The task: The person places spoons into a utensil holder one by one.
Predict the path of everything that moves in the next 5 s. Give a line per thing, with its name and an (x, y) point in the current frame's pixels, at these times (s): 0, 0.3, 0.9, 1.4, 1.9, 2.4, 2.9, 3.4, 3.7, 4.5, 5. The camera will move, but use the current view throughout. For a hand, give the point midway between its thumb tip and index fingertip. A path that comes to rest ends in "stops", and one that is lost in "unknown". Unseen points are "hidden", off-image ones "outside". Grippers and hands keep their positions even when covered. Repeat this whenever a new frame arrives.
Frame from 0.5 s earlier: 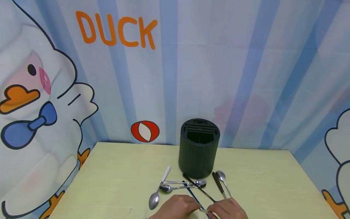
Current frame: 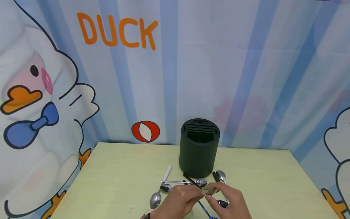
steel spoon with slim flat handle: (202, 193) (203, 186) (203, 181) (199, 174) (198, 157) (201, 142) (201, 126) (201, 118) (199, 115) (198, 120) (197, 125)
left hand: (201, 190) (204, 182) (204, 177) (200, 171) (199, 157) (201, 143) (201, 127) (200, 118) (199, 113) (198, 119) (197, 123)
right hand: (201, 185) (200, 177) (204, 161) (201, 156) (200, 142) (202, 128) (202, 112) (201, 105) (199, 100) (197, 106) (197, 112)

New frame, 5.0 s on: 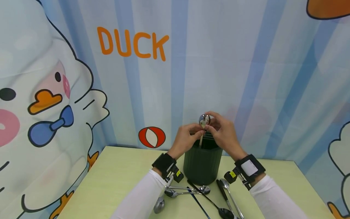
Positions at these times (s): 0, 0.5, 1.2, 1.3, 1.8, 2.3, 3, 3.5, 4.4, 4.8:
steel spoon with slim flat handle: (203, 131) (202, 133) (201, 137) (201, 138) (201, 139) (202, 143) (207, 145) stops
left hand: (202, 129) (199, 123) (199, 132) (199, 133) (199, 137) (198, 140) (195, 143) (184, 159) (174, 186) (173, 194)
right hand: (203, 119) (201, 124) (199, 133) (199, 134) (199, 138) (199, 141) (196, 140) (185, 157) (173, 187) (176, 194)

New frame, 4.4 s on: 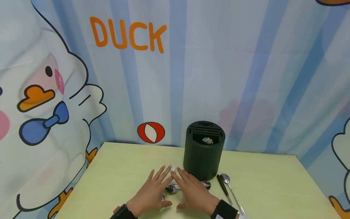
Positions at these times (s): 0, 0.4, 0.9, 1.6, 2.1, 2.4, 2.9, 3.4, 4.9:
small steel spoon with ornate handle: (178, 190) (178, 190) (178, 195) (182, 196) (184, 195) (185, 193) (191, 182) (196, 176) (209, 174)
left hand: (174, 182) (173, 190) (170, 193) (169, 193) (172, 185) (174, 177) (181, 176) (192, 178) (205, 177)
right hand: (173, 183) (176, 190) (179, 192) (183, 188) (182, 187) (182, 185) (186, 177) (191, 170) (206, 152)

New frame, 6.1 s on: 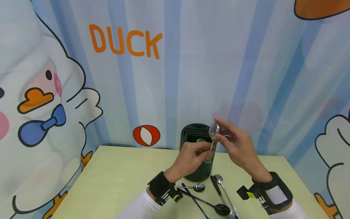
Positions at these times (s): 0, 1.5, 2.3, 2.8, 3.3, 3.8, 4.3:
small steel spoon with ornate handle: (212, 143) (212, 122) (210, 128) (209, 130) (208, 133) (207, 137) (206, 140)
left hand: (209, 148) (208, 125) (206, 119) (205, 122) (205, 127) (203, 132) (203, 133)
right hand: (212, 127) (210, 109) (207, 120) (206, 124) (205, 128) (204, 133) (203, 136)

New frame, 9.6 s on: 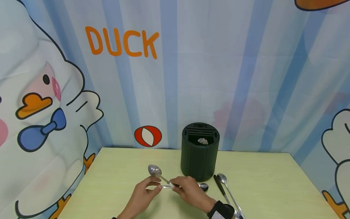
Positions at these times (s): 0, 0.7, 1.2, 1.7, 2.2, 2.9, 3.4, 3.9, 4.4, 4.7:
steel spoon with white handle: (167, 181) (166, 178) (167, 177) (171, 177) (173, 175) (178, 168) (184, 153) (190, 145) (194, 134) (196, 127)
left hand: (163, 176) (170, 177) (172, 176) (174, 175) (177, 174) (182, 167) (187, 155) (193, 147) (195, 138) (196, 130)
right hand: (170, 181) (166, 180) (167, 181) (172, 182) (173, 157) (175, 148) (182, 135) (189, 127) (193, 116) (195, 110)

